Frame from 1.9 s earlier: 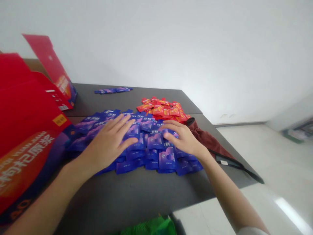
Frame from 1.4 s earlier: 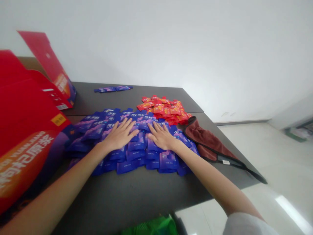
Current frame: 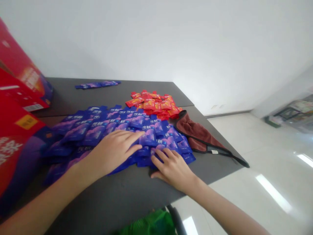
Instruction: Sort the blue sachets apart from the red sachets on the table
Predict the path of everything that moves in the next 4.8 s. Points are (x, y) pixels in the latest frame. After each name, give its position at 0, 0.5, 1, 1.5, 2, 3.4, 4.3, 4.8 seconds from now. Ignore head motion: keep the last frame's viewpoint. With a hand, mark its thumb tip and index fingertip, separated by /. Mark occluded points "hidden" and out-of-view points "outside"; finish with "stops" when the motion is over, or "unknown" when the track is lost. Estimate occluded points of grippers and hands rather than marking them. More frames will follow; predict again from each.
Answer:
blue sachet: (158, 154) (163, 165) (120, 115) (117, 120) hidden hidden hidden hidden
blue sachet: hidden hidden hidden hidden hidden (79, 164) (85, 158) (69, 167)
left hand: (143, 146)/(143, 134) (131, 163)/(135, 150) (88, 163)/(92, 148) (87, 148)/(89, 133) (92, 144)/(92, 130) (68, 188)/(79, 168) (65, 183)/(86, 165) (30, 209)/(56, 176)
right hand: (151, 173)/(153, 155) (176, 183)/(162, 174) (128, 120)/(117, 120) (116, 119)/(116, 109) (121, 120)/(121, 111) (165, 158)/(163, 150) (169, 156)/(163, 150) (176, 163)/(167, 157)

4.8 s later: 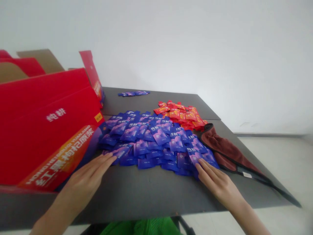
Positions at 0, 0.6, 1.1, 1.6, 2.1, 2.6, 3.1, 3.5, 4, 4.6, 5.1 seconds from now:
blue sachet: (120, 153) (133, 122) (137, 131) stops
blue sachet: (195, 158) (177, 115) (161, 132) (162, 135) stops
left hand: (98, 175)/(117, 156) (125, 124)/(134, 118) (138, 127)/(138, 122) (145, 126)/(142, 118) (102, 179)/(103, 157) (110, 166)/(113, 158) (125, 170)/(126, 161) (123, 168)/(125, 161) (126, 168)/(129, 159) (148, 121)/(146, 122) (156, 106)/(154, 110)
right hand: (202, 174)/(194, 165) (186, 125)/(175, 117) (163, 126)/(160, 125) (153, 125)/(154, 118) (194, 180)/(188, 166) (190, 175)/(185, 172) (206, 177)/(204, 167) (203, 173)/(198, 169) (201, 171)/(197, 167) (192, 118)/(190, 109) (175, 115)/(173, 114)

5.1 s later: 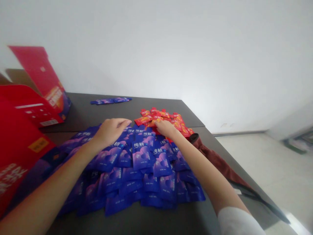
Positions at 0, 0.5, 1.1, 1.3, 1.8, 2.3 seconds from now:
red sachet: (156, 123) (131, 114) (77, 161) (85, 161) (94, 152) (76, 146)
red sachet: (143, 120) (142, 121) (139, 121) (137, 123) (125, 112) (96, 141)
left hand: (132, 120)/(132, 123) (131, 100)/(146, 107) (81, 141)/(84, 128) (90, 144)/(87, 131) (93, 134)/(98, 128) (97, 133)/(107, 132)
right hand: (158, 126)/(156, 124) (136, 128)/(131, 121) (136, 123)/(141, 117) (134, 124)/(138, 119) (135, 114)/(128, 114) (98, 179)/(94, 169)

